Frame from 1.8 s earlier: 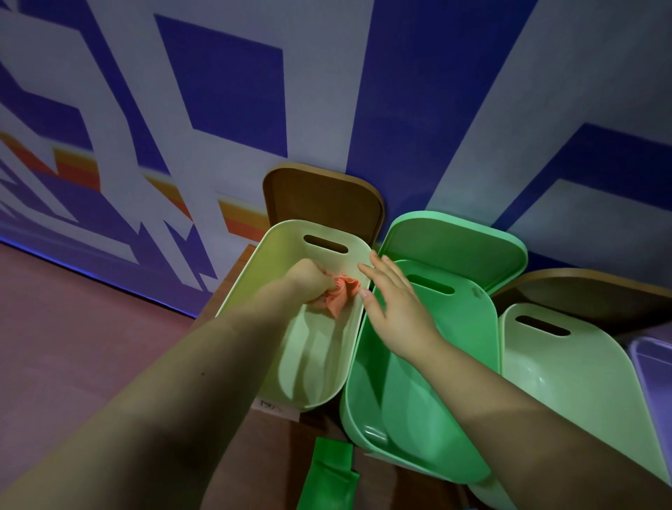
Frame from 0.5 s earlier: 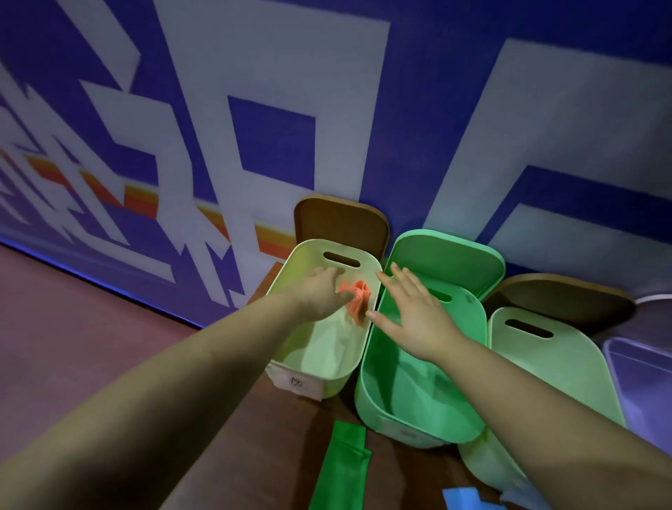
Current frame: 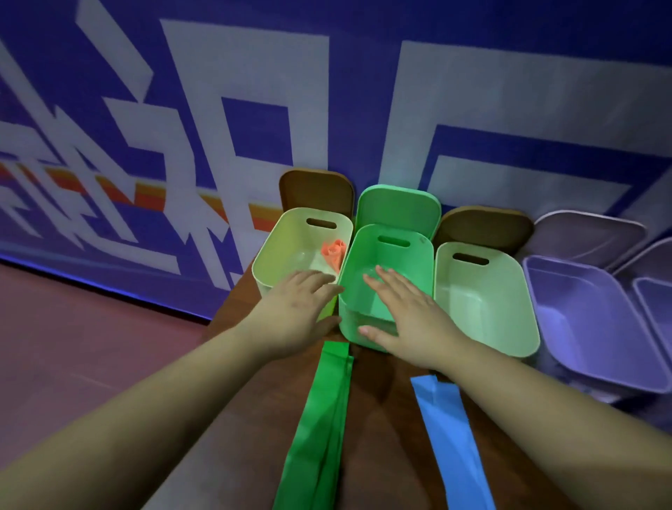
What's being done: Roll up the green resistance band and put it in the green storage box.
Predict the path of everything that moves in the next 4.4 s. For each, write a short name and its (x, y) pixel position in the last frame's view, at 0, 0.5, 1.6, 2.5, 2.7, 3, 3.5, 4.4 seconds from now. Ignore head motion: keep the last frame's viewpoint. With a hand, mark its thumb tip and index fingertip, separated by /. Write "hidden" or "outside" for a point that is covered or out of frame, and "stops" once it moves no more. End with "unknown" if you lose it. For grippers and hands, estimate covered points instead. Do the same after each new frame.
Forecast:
green resistance band stack: (318, 431) (318, 431) (320, 432) outside outside outside outside outside
left hand: (344, 315)/(341, 284) (325, 361)/(321, 335) (349, 413)/(356, 417) outside outside outside outside outside
right hand: (357, 325)/(361, 270) (334, 377)/(342, 342) (361, 416)/(390, 416) outside outside outside outside outside

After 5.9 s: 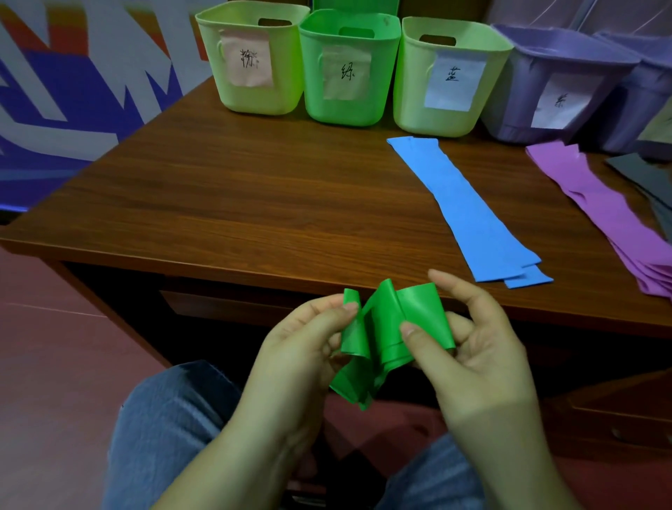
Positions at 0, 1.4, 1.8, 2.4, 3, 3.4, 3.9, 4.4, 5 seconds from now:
green resistance band stack: (386, 334) (399, 329) (387, 336) (385, 335) (390, 332) (386, 335) (384, 336) (376, 338) (383, 335)
left hand: (358, 310)/(364, 299) (389, 312)/(382, 306) (374, 306)/(376, 301) (380, 315)/(376, 306) (379, 304)/(378, 300) (380, 306)/(378, 300) (379, 306)/(376, 302) (371, 302)/(371, 300) (374, 304)/(377, 302)
right hand: (397, 328)/(421, 271) (385, 329)/(403, 264) (401, 326)/(384, 298) (384, 331)/(388, 295) (389, 320)/(393, 297) (384, 321)/(390, 293) (376, 326)/(385, 296) (397, 325)/(383, 299) (386, 315)/(387, 292)

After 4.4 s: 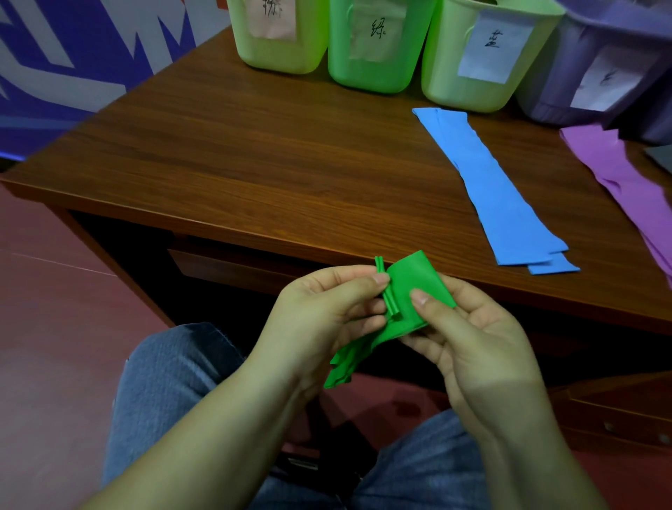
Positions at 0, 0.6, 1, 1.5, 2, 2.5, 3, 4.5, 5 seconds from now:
green resistance band stack: (393, 312) (400, 310) (403, 308) (395, 314) (383, 314) (390, 341) (389, 345) (392, 338) (393, 331)
left hand: (389, 275)/(390, 273) (392, 278)/(396, 276) (398, 278)/(402, 276) (396, 276)/(397, 273) (386, 274)/(382, 269) (393, 305)/(399, 300) (388, 306)/(393, 307) (391, 306)/(392, 299) (398, 306)/(394, 300)
right hand: (417, 300)/(403, 273) (404, 290)/(408, 267) (406, 289)/(400, 269) (400, 295)/(390, 269) (398, 317)/(370, 270) (408, 318)/(384, 300) (402, 321)/(389, 304) (415, 306)/(423, 286) (400, 311)/(412, 284)

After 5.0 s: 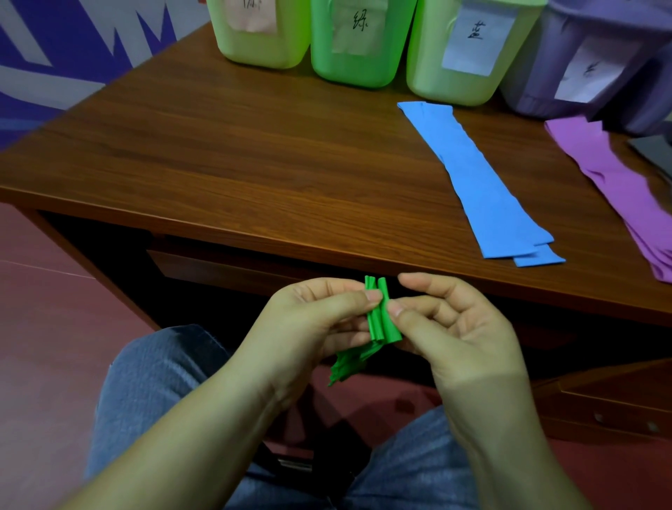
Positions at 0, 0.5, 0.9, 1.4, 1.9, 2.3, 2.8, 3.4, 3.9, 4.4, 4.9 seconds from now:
green resistance band stack: (376, 328) (374, 330) (366, 334) (418, 332) (443, 312) (469, 260) (514, 242) (446, 202) (435, 145) outside outside
left hand: (380, 302)/(378, 296) (386, 300)/(379, 296) (387, 298)/(387, 297) (445, 251)/(423, 199) (519, 135)/(513, 143) (579, 150)/(577, 126) (572, 148)/(603, 144) (488, 160)/(547, 142) (489, 106)/(573, 86) (439, 61)/(494, 51) (413, 102)/(480, 77)
right hand: (384, 307)/(395, 279) (398, 302)/(390, 270) (375, 315)/(401, 247) (447, 238)/(445, 229) (525, 141)/(487, 153) outside/(541, 15) outside outside outside outside outside

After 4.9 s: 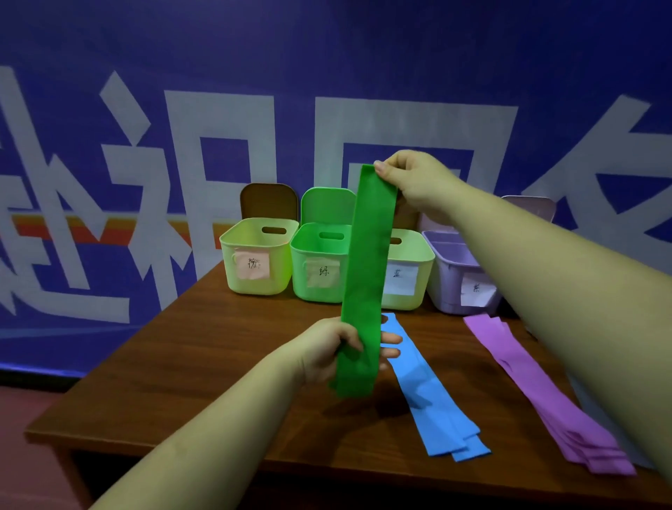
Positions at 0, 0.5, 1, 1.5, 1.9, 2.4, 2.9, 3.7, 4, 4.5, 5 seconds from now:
green resistance band stack: (365, 280) (378, 362) (371, 398) (362, 394) (365, 410) (360, 419) (363, 410) stops
left hand: (353, 348)/(390, 333) (370, 444)/(388, 426) (360, 468)/(361, 434) (356, 454)/(353, 413) (363, 403)/(359, 396) (356, 312)/(358, 322) (363, 326)/(364, 331) (359, 331)/(359, 326) (356, 333)/(353, 329) (360, 325)/(357, 326) (358, 331)/(355, 329)
right hand: (373, 162)/(375, 177) (382, 231)/(385, 246) (377, 274)/(381, 286) (364, 276)/(368, 282) (358, 297)/(365, 303) (360, 320)/(364, 324) (365, 327)/(368, 331) (367, 321)/(368, 329) (362, 331)/(365, 333) (366, 330)/(366, 329) (366, 336)/(366, 329)

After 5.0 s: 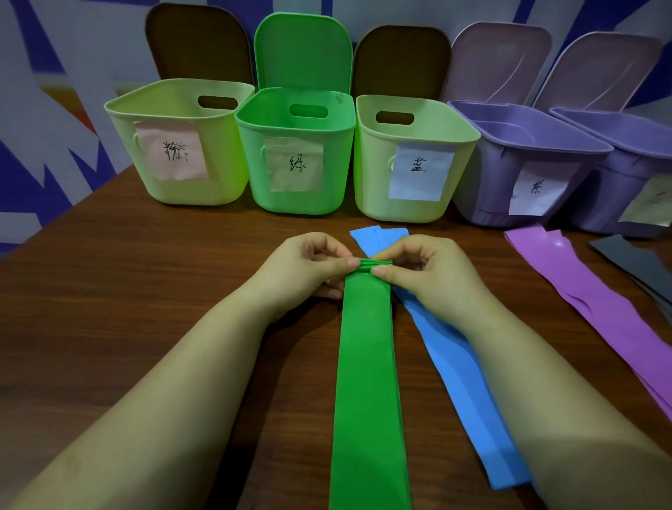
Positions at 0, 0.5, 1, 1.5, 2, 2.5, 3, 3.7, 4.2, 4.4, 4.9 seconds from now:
green resistance band stack: (369, 387) (366, 388) (369, 391) (368, 395) (368, 398) (370, 399) (368, 403) (369, 407) (366, 422) (365, 427) (370, 438)
left hand: (358, 263)/(352, 261) (357, 270)/(352, 262) (363, 274)/(357, 270) (357, 286)/(354, 263) (357, 296)/(356, 271) (360, 299)/(362, 281) (355, 304)/(358, 284) (361, 294)/(359, 288) (355, 308)/(355, 291) (359, 313)/(356, 292) (362, 325)/(351, 308)
right hand: (370, 272)/(372, 261) (369, 265)/(373, 265) (370, 279)/(379, 268) (369, 284)/(372, 274) (365, 292)/(372, 282) (367, 300)/(377, 281) (361, 289)/(371, 282) (361, 306)/(375, 284) (360, 316)/(366, 294) (359, 313)/(368, 293) (367, 295)/(362, 298)

